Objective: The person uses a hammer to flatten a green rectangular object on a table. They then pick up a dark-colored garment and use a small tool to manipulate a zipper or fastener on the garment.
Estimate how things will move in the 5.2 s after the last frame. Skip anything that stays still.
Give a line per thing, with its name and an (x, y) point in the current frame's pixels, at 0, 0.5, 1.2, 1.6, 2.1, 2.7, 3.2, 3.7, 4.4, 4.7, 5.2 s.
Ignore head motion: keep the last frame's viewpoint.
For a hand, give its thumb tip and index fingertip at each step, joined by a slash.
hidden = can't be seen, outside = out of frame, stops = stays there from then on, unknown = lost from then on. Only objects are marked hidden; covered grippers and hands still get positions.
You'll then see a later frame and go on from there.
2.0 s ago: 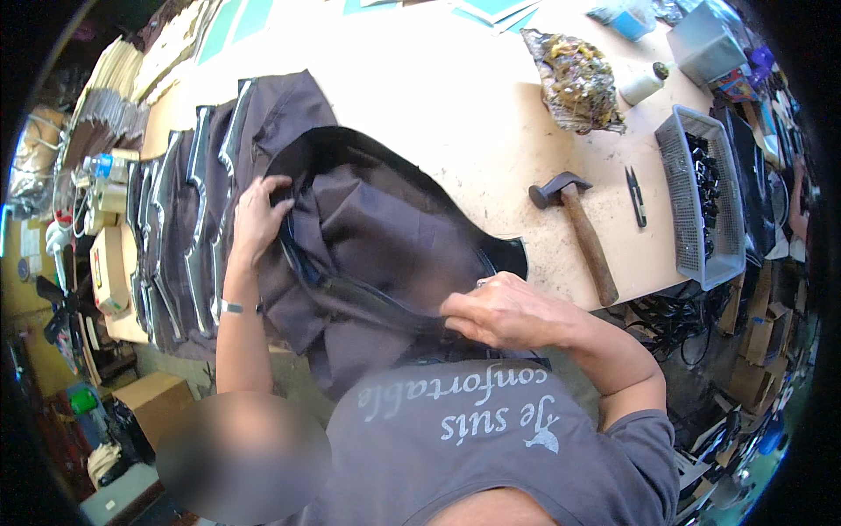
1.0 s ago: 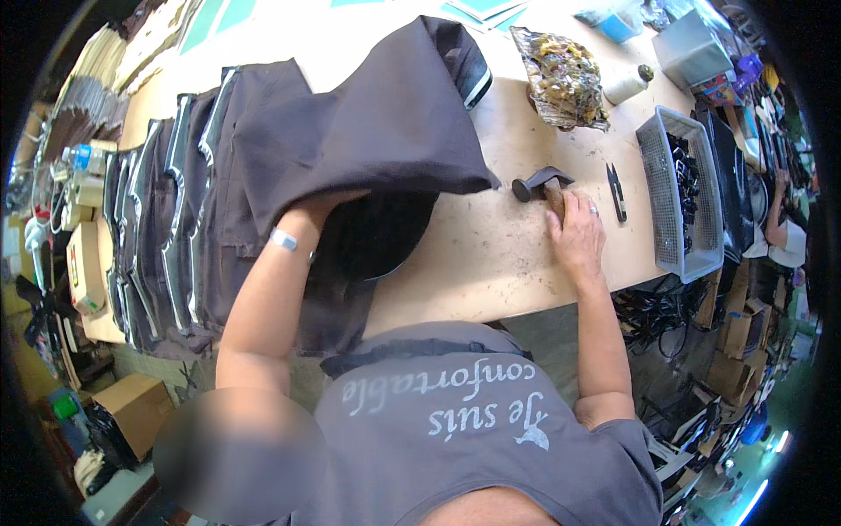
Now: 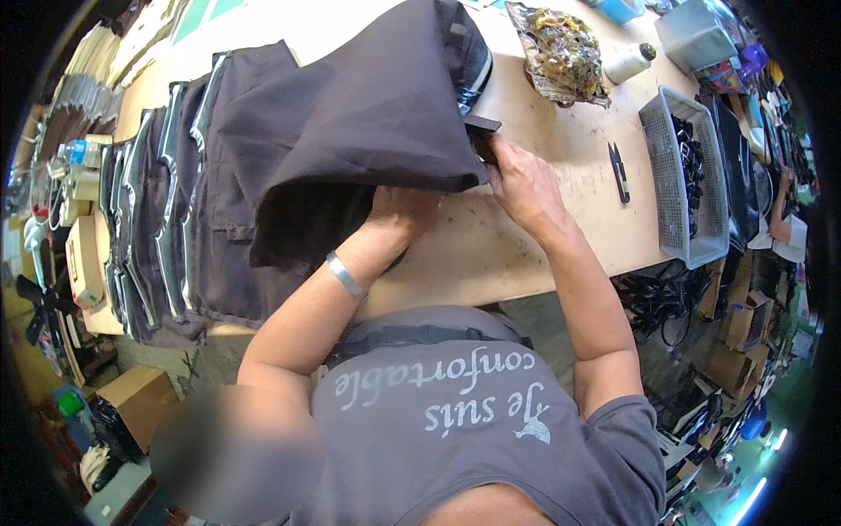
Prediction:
dark fabric bag lining with black trim: (374, 118) (369, 119) (368, 116) (367, 117) (363, 121) (369, 116) (366, 112) (380, 217) (376, 160) (366, 133) (373, 135)
hammer with wooden handle: (499, 151) (501, 159) (498, 166) (489, 184) (495, 179) (477, 227) (535, 193) (526, 185) stops
left hand: (438, 176)/(442, 150) (421, 166)/(424, 136) (425, 127)/(428, 91) (426, 142)/(428, 112) (431, 144)/(429, 115) (411, 148)/(422, 121) (425, 174)/(415, 135) (385, 211)/(390, 190) (351, 220)/(348, 188) (372, 201)/(367, 193) (367, 171)/(356, 188)
right hand: (493, 167)/(489, 144) (491, 167)/(489, 146) (478, 157)/(467, 118) (478, 177)/(469, 145) (482, 182)/(464, 149) (464, 221)/(437, 192) (518, 190)/(526, 174) (438, 180)/(425, 146) (444, 157)/(421, 129) (424, 172)/(399, 142) (405, 164)/(390, 118)

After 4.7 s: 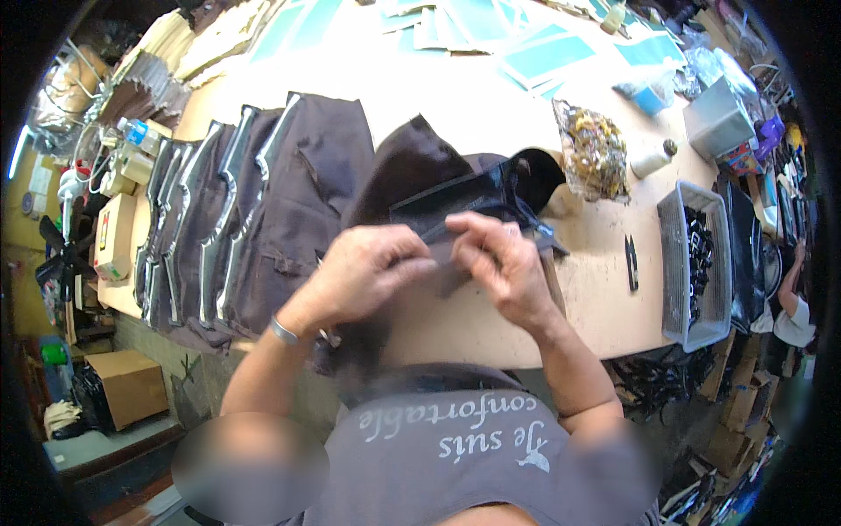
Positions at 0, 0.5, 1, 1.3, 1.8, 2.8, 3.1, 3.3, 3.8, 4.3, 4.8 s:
dark fabric bag lining with black trim: (427, 210) (433, 211) (384, 207) (338, 191) (338, 196) (397, 178) (418, 151) (414, 158) (432, 151) stops
dark fabric bag lining with black trim: (147, 217) (147, 217) (147, 217) (147, 217) (147, 217) (147, 217) (147, 217) (147, 217) (147, 217) (156, 224) (122, 225)
left hand: (422, 267)/(418, 259) (421, 241)/(408, 253) (363, 232)/(352, 234) (347, 217)/(339, 218) (337, 247)/(335, 242) (377, 239)/(367, 217) (403, 206)/(393, 181) (281, 199)/(268, 192) (179, 209)/(173, 205) (164, 233)/(156, 232) (111, 245)/(102, 235)
right hand: (468, 251)/(453, 224) (453, 241)/(448, 201) (445, 220)/(432, 187) (405, 203)/(390, 177) (433, 193)/(423, 169) (490, 133)/(475, 99) (423, 168)/(443, 99) (423, 199)/(433, 133) (456, 182)/(457, 132) stops

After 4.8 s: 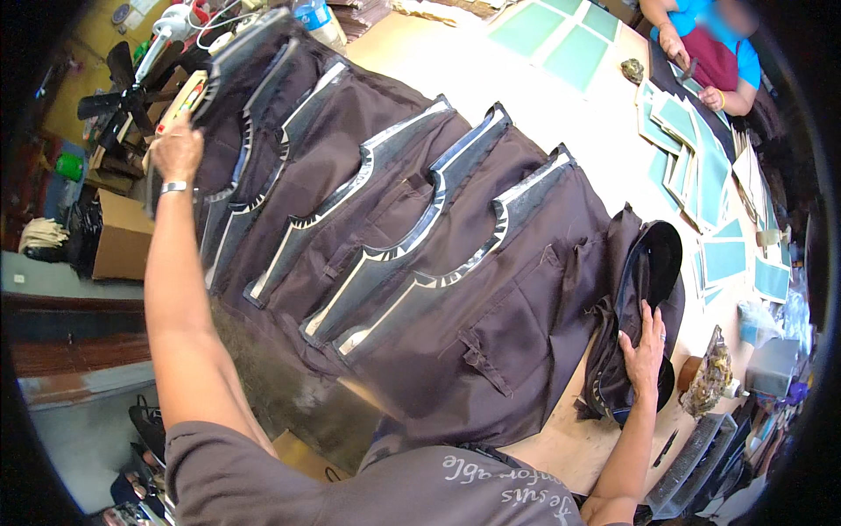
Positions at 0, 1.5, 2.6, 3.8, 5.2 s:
dark fabric bag lining with black trim: (633, 309) (661, 302) (679, 370) stops
dark fabric bag lining with black trim: (226, 118) (462, 278) (571, 364) (623, 422) (601, 404)
left hand: (196, 135)/(188, 115) (415, 210)/(430, 213) (501, 406)/(501, 367) (562, 432)/(567, 408) (550, 421)/(539, 405)
right hand: (623, 337)/(648, 302) (663, 302)/(683, 273) (626, 308)/(646, 284) (586, 436)/(611, 415) (572, 405)/(594, 375)

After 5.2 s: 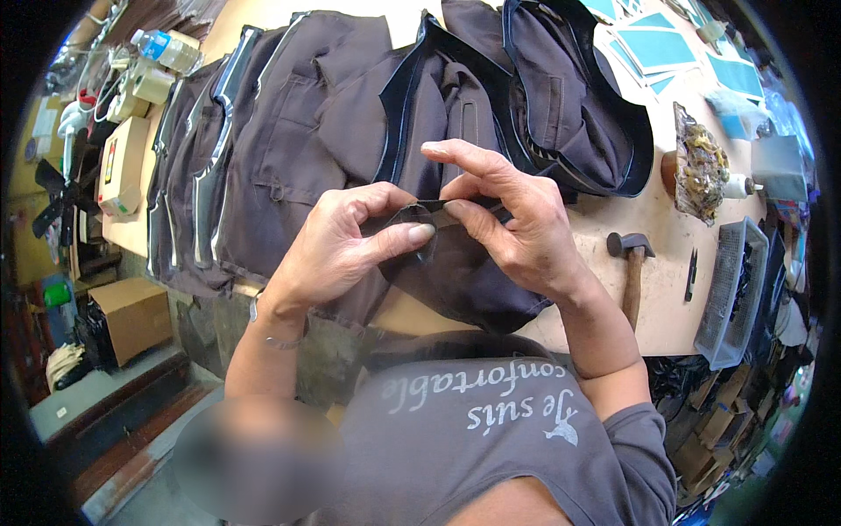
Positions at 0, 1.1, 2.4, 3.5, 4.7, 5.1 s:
left hand: (430, 238)/(417, 226) (427, 212)/(421, 233) (432, 274)/(410, 241) (421, 246)/(410, 225) (427, 267)/(442, 245) (436, 263)/(430, 256)
right hand: (457, 211)/(435, 149) (453, 226)/(431, 167) (449, 236)/(433, 189) (464, 231)/(459, 213) (461, 251)/(463, 242) (462, 256)/(463, 246)

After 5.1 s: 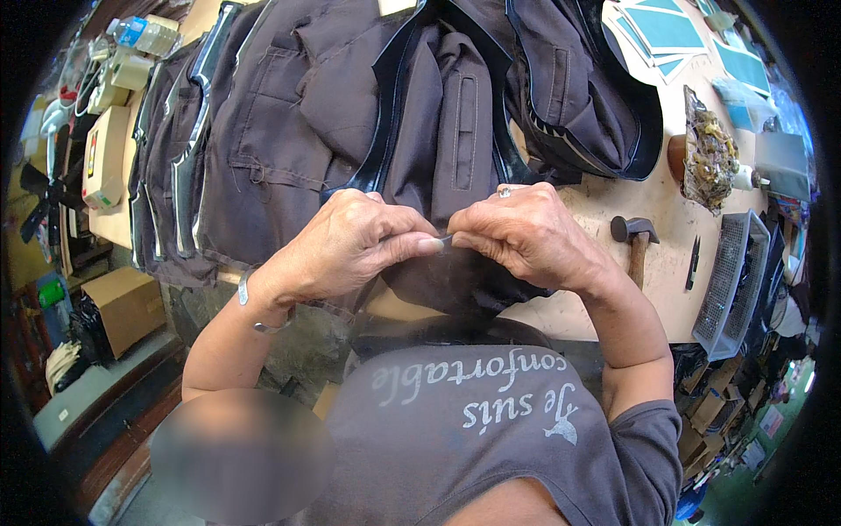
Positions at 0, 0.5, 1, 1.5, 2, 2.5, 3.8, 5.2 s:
hammer with wooden handle: (637, 258) (637, 258) (637, 258) (637, 258) (637, 258) (637, 258) (589, 263) (564, 265)
dark fabric bag lining with black trim: (440, 158) (441, 158) (442, 161) (443, 159) (448, 151) (415, 154) (388, 153) (384, 151)
left hand: (429, 250)/(423, 241) (432, 241)/(424, 235) (421, 281)/(428, 239) (434, 250)/(428, 244) (413, 222)/(421, 213) (306, 98)/(324, 32) (478, 210)/(472, 192) (458, 195)/(474, 162)
right hand: (459, 243)/(460, 231) (460, 233)/(463, 222) (465, 238)/(471, 232) (469, 241)/(475, 233) (459, 268)/(478, 260) (441, 311)/(443, 300) (573, 255)/(585, 212) (546, 253)/(543, 219)

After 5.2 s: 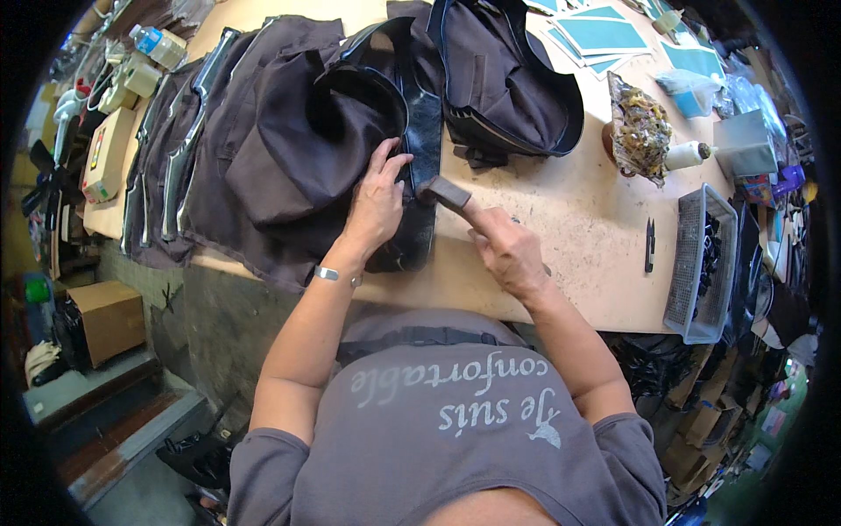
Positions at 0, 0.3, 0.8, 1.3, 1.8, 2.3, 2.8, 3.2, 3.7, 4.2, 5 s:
hammer with wooden handle: (482, 224) (530, 210) (545, 233) stops
dark fabric bag lining with black trim: (335, 147) (323, 137) (313, 76) (376, 173) (340, 209) (362, 235) (371, 232) (372, 232) (370, 223) (364, 208) (375, 215)
left hand: (397, 186)/(409, 155) (378, 204)/(404, 171) (353, 253)/(351, 211) (272, 331)/(328, 223) (349, 153)/(316, 120) (362, 218)/(368, 204) (386, 213)/(393, 211) (382, 224)/(378, 222) (384, 250)/(372, 241) (373, 253)/(365, 239) (382, 253)/(369, 245)
right hand: (482, 235)/(472, 198) (510, 214)/(520, 175) (112, 147)/(43, 162) (454, 264)/(408, 245) (418, 135)/(367, 78) (396, 190)/(391, 159) (424, 206)/(410, 201) (411, 213)/(403, 187) (399, 239)/(397, 155) (390, 238)/(356, 173) (464, 117)/(466, 62)

